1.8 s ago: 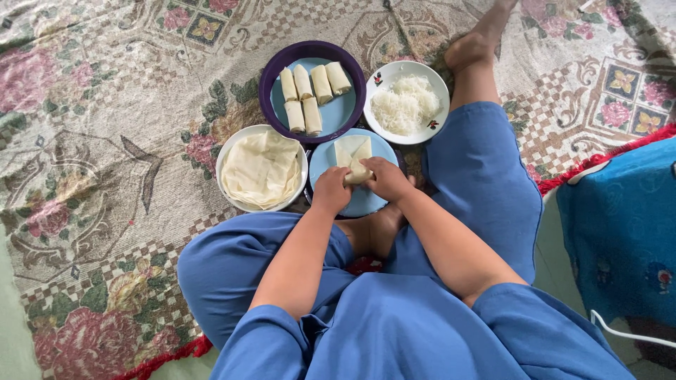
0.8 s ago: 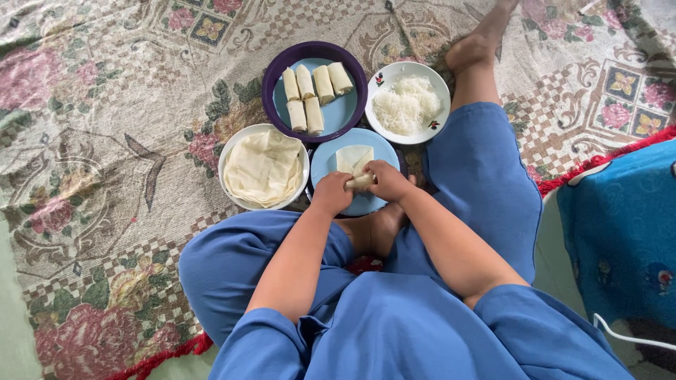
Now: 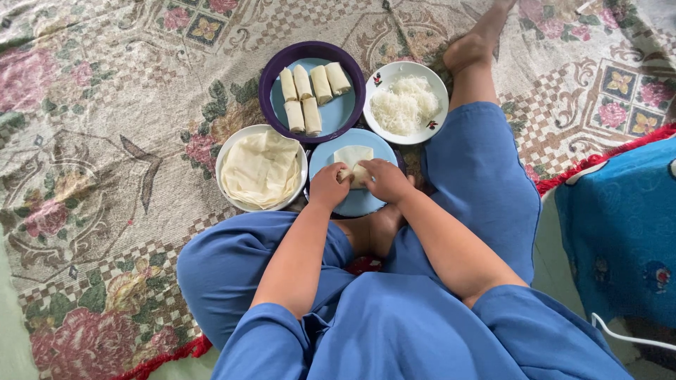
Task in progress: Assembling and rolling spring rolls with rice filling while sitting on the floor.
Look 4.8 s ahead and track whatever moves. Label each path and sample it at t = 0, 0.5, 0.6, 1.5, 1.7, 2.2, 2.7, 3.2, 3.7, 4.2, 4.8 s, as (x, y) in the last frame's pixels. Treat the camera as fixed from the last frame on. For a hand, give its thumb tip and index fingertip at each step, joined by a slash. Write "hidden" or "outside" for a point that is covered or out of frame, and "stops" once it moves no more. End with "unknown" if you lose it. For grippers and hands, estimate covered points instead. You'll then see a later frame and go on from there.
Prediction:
left hand: (351, 178)/(347, 170) (347, 187)/(352, 169) (344, 187)/(351, 171) (344, 183)/(347, 172) (344, 179)/(346, 170) (346, 184)/(349, 180) (343, 189)/(348, 179) (342, 178)/(341, 171) (352, 165)/(337, 165) (353, 165)/(343, 159) (349, 162)/(342, 152)
right hand: (363, 181)/(358, 163) (361, 184)/(355, 173) (361, 185)/(354, 174) (360, 178)/(357, 172) (359, 182)/(359, 172) (360, 191)/(356, 184) (359, 184)/(353, 175) (353, 189)/(351, 171) (353, 167)/(352, 169) (353, 171)/(362, 158) (363, 163)/(362, 154)

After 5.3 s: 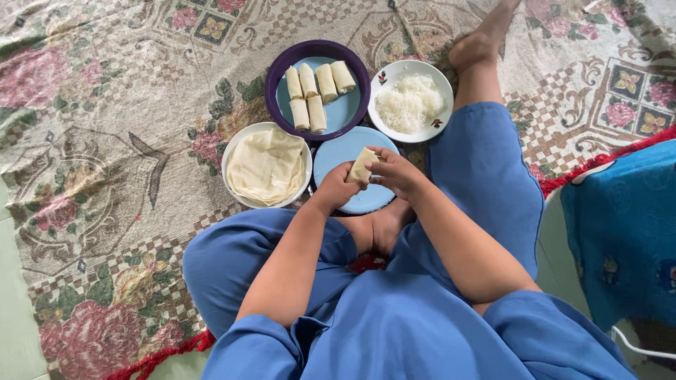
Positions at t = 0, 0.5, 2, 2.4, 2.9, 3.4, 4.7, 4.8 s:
spring roll: (362, 168) (355, 162) (356, 172) (358, 167) (359, 165) (367, 154) (359, 169) (361, 174)
left hand: (364, 185)/(365, 166) (351, 168)/(345, 146) (353, 160)/(346, 153) (362, 164)/(356, 158) (362, 159)/(349, 153) (373, 177)/(364, 155) (362, 170)/(359, 162) (363, 176)/(361, 167)
right hand: (363, 165)/(366, 150) (358, 177)/(352, 160) (358, 191)/(357, 166) (353, 179)/(358, 160) (359, 172)/(358, 158) (365, 160)/(372, 147) (360, 170)/(361, 155) (362, 167)/(361, 158)

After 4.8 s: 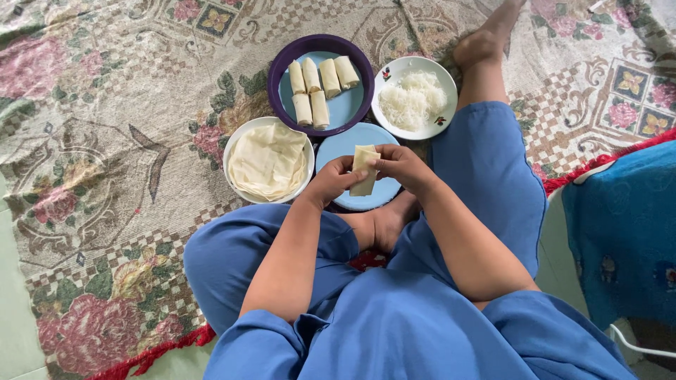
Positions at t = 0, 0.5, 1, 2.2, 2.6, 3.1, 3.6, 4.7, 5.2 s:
spring roll: (364, 170) (362, 176) (361, 174) (356, 146) (342, 116) (334, 101) stops
thin round spring roll wrapper: (268, 160) (268, 160) (268, 160) (268, 160) (268, 160) (268, 160) (268, 160) (267, 146) (269, 152)
left hand: (366, 172)/(364, 162) (359, 191)/(359, 171) (360, 177)/(351, 156) (357, 150)/(351, 144) (344, 131)/(337, 122) (328, 130)/(319, 124) (331, 132)/(322, 127) (291, 157)/(278, 153) (283, 163)/(263, 147)
right hand: (365, 163)/(364, 154) (366, 180)/(365, 147) (366, 184)/(364, 174) (353, 149)/(354, 140) (342, 122)/(346, 115) (329, 109)/(343, 104) (333, 103)/(342, 101) (354, 188)/(352, 182) (362, 184)/(361, 177)

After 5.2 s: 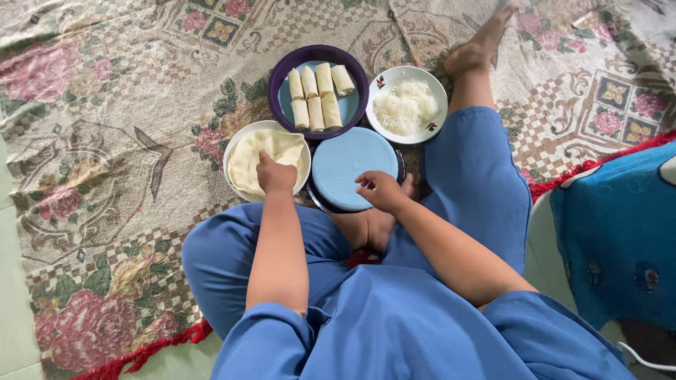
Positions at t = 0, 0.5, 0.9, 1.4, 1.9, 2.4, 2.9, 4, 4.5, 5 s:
thin round spring roll wrapper: (269, 157) (348, 201) (351, 172) (360, 164) (356, 160) (356, 159) (356, 158) (349, 155) (356, 159) (355, 163)
left hand: (283, 168)/(264, 153) (345, 194)/(366, 154) (348, 181)/(332, 142) (347, 161)/(345, 140) (332, 190)/(334, 192) (351, 187)/(343, 175) (347, 192)/(343, 173) (352, 193)/(351, 184) (345, 187)/(344, 191) (343, 193)/(348, 194)
right hand: (358, 189)/(357, 182) (363, 186)/(354, 157) (372, 162)/(370, 161) (377, 163)/(377, 145) (376, 188)/(375, 187) (374, 173)/(375, 170) (371, 185)/(373, 172) (374, 182)/(376, 181) (376, 188)/(381, 186) (390, 171)/(389, 159)

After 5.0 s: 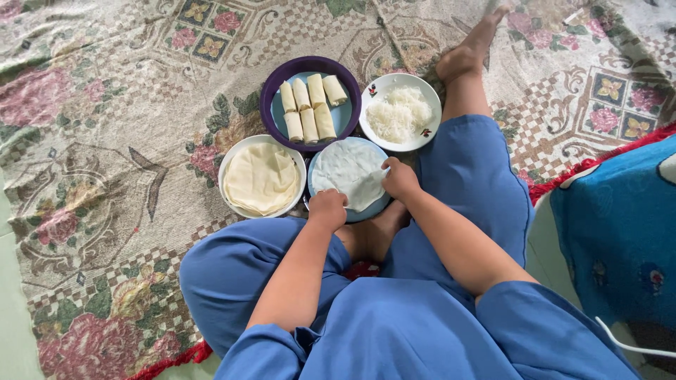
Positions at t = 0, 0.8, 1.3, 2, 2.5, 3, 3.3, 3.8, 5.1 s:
left hand: (339, 206)/(344, 206) (342, 210)/(339, 203) (342, 202)/(337, 178) (348, 206)/(345, 182) (343, 196)/(354, 184) (366, 166)/(364, 168) (384, 146)/(381, 145) (396, 135)/(396, 133) (396, 119)/(397, 114)
right hand: (385, 181)/(383, 169) (379, 181)/(382, 178) (373, 174)/(374, 165) (364, 193)/(367, 181) (365, 193)/(365, 183) (383, 151)/(381, 149) (417, 117)/(419, 117) (405, 128)/(403, 131) (412, 114)/(412, 111)

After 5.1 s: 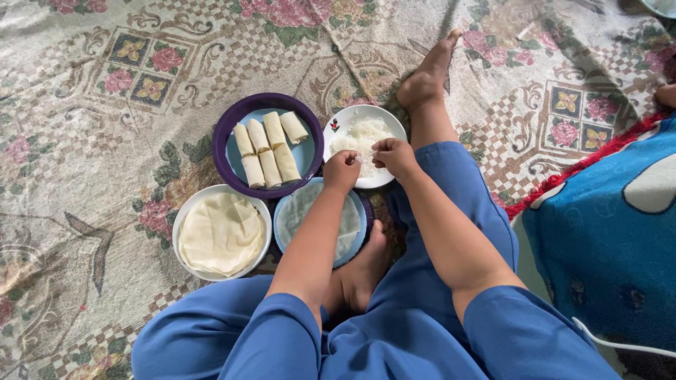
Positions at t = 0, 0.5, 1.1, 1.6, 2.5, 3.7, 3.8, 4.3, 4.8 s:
pinch of white rice noodle filling: (365, 159) (357, 169) (321, 246) (319, 249) (324, 256) stops
left hand: (357, 160)/(357, 154) (357, 172)/(357, 169) (320, 252)/(321, 248) (309, 259)/(310, 241) (312, 263)/(317, 255) stops
right hand: (373, 153)/(373, 149) (358, 168)/(359, 162) (329, 244)/(325, 240) (333, 248)/(324, 240) (334, 249)/(334, 248) (331, 253)/(329, 252) (331, 252)/(328, 247) (332, 249)/(329, 247) (335, 251)/(324, 244)

